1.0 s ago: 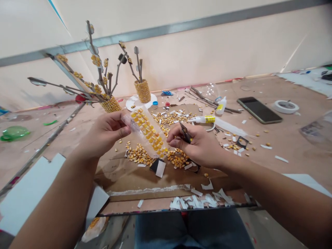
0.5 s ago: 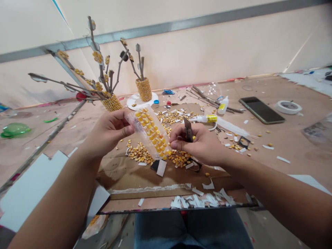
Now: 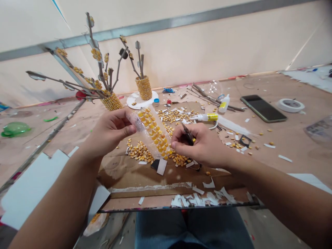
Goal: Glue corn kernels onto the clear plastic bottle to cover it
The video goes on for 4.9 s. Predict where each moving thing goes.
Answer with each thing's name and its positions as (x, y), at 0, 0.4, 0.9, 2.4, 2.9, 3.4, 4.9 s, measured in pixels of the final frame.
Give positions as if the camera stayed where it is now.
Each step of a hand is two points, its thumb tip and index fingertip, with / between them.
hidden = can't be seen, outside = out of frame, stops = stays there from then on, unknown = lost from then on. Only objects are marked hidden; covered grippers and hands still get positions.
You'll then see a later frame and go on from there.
clear plastic bottle with corn kernels: (153, 132) (153, 132) (153, 134) (153, 129) (154, 130) (154, 128) (126, 123)
yellow utility knife: (189, 136) (188, 137) (188, 145) (190, 136) (190, 137) (188, 134) (191, 130)
left hand: (142, 130)/(137, 129) (143, 130)/(137, 130) (143, 130)/(137, 130) (143, 127)/(136, 126) (144, 128)/(138, 128) (144, 128)/(138, 129) (134, 121)/(124, 119)
right hand: (172, 146)/(177, 148) (173, 147)/(176, 149) (173, 151)/(173, 152) (173, 145)/(177, 145) (174, 145)/(177, 146) (169, 144)/(175, 140) (174, 134)/(178, 139)

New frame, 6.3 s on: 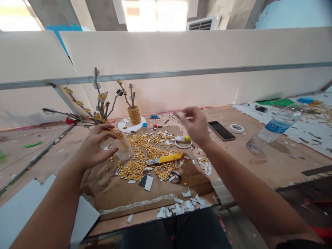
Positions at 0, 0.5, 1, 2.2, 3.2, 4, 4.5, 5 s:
clear plastic bottle with corn kernels: (121, 145) (120, 148) (120, 148) (120, 148) (123, 148) (138, 153) (153, 170) (154, 173)
black smartphone: (221, 131) (218, 130) hidden (220, 124) (221, 131) stops
white glue bottle with yellow label: (183, 139) (183, 139) (183, 139) (183, 139) (180, 140) (177, 125) (154, 138) (159, 148)
left hand: (118, 147)/(117, 139) (115, 147)/(115, 139) (114, 145)/(115, 139) (116, 146)/(118, 139) (124, 153)/(121, 132) (132, 147)/(135, 139) (155, 166)/(155, 155) (157, 166)/(153, 159)
right hand: (181, 116)/(180, 113) (213, 122)/(213, 119) unknown

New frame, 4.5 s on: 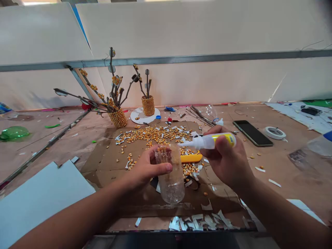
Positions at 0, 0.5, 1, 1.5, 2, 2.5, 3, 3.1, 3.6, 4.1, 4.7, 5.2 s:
clear plastic bottle with corn kernels: (170, 173) (170, 177) (173, 185) (173, 186) (172, 186) (176, 191) (177, 195) stops
white glue bottle with yellow label: (214, 141) (220, 162) (218, 160) (215, 159) (205, 136) (213, 148) (224, 156) (218, 156) (221, 152) (219, 152) (217, 148) (209, 147)
left hand: (173, 169)/(171, 154) (177, 170)/(169, 158) (178, 173)/(170, 163) (176, 173)/(171, 162) (176, 171)/(175, 156) (178, 174)/(178, 163) (180, 180)/(176, 167) (181, 181)/(176, 167) (180, 183)/(176, 169) (179, 182)/(176, 169) stops
right hand: (215, 134)/(208, 139) (201, 160)/(211, 157) (202, 157)/(210, 157) (199, 156)/(208, 158) (192, 135)/(196, 138) (211, 159)/(199, 145) (214, 167)/(204, 148) (210, 172)/(201, 151) (215, 159)/(204, 147) (211, 156)/(204, 151) (205, 145)/(202, 147) (204, 146)/(197, 149)

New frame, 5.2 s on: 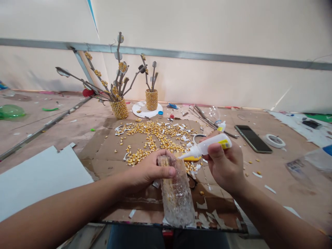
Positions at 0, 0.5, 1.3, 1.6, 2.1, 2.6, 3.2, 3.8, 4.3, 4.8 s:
clear plastic bottle with corn kernels: (176, 191) (177, 193) (176, 196) (176, 197) (178, 201) (179, 204) (177, 187) (174, 178) (174, 175) (176, 178)
white glue bottle with yellow label: (212, 145) (215, 151) (236, 153) (235, 155) (230, 160) (227, 159) (219, 146) (212, 141) (210, 143) (207, 144)
left hand: (180, 175)/(175, 164) (179, 176)/(176, 165) (182, 181)/(176, 167) (183, 181)/(178, 168) (184, 184)/(179, 170) (185, 188)/(181, 174) (181, 172)/(175, 161) (178, 165)/(170, 155) (177, 163)/(168, 155) (180, 166)/(170, 155)
right hand: (210, 143)/(200, 146) (207, 148)/(208, 156) (256, 161)/(225, 150) (254, 173)/(219, 154) (233, 172)/(220, 159) (218, 150)/(217, 159) (217, 145)/(206, 139) (210, 142)/(203, 138) (205, 141)/(201, 146) (198, 141)/(202, 149)

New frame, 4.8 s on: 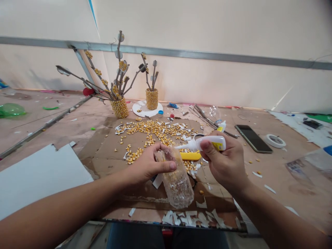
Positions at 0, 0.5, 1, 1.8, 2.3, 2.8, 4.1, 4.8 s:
clear plastic bottle with corn kernels: (175, 178) (175, 180) (175, 180) (174, 179) (177, 181) (177, 183) (177, 185) (176, 179)
white glue bottle with yellow label: (207, 143) (208, 146) (215, 143) (202, 128) (205, 134) (205, 139) (205, 137) (200, 134)
left hand: (180, 166)/(170, 155) (180, 167)/(171, 156) (179, 165)/(172, 155) (170, 158)/(181, 159) (170, 160)/(179, 163) (170, 162)/(180, 161) (177, 163)/(182, 166) (174, 162)/(177, 156)
right hand: (199, 141)/(202, 148) (199, 141)/(204, 151) (207, 134)/(211, 140) (186, 123)/(192, 123) (193, 127)/(196, 126) (224, 139)/(200, 135) (194, 123)/(209, 128) (183, 136)/(195, 141)

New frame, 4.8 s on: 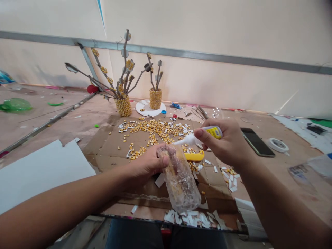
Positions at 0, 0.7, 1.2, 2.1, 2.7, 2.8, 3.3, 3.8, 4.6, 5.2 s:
clear plastic bottle with corn kernels: (179, 178) (180, 174) (180, 173) (188, 189) (189, 188) (189, 188) (188, 187) (188, 187) (187, 187) (190, 189)
white glue bottle with yellow label: (205, 135) (205, 137) (204, 137) (203, 140) (200, 143) (200, 141) (199, 144) (202, 146) (201, 148) (205, 155)
left hand: (179, 161)/(181, 156) (176, 163)/(172, 153) (174, 161)/(173, 151) (186, 193)/(181, 159) (184, 189)/(183, 161) (184, 187)/(182, 159) (187, 191)/(181, 160) (187, 189)/(182, 157) (187, 190)/(183, 159) (187, 191)/(182, 160)
right hand: (188, 136)/(199, 142) (189, 138)/(201, 146) (186, 138)/(197, 143) (188, 139)/(197, 148) (183, 142)/(199, 152) (185, 140)/(198, 148) (205, 141)/(212, 153) (188, 143)/(211, 160) (179, 153)/(208, 164) (183, 162)/(211, 171)

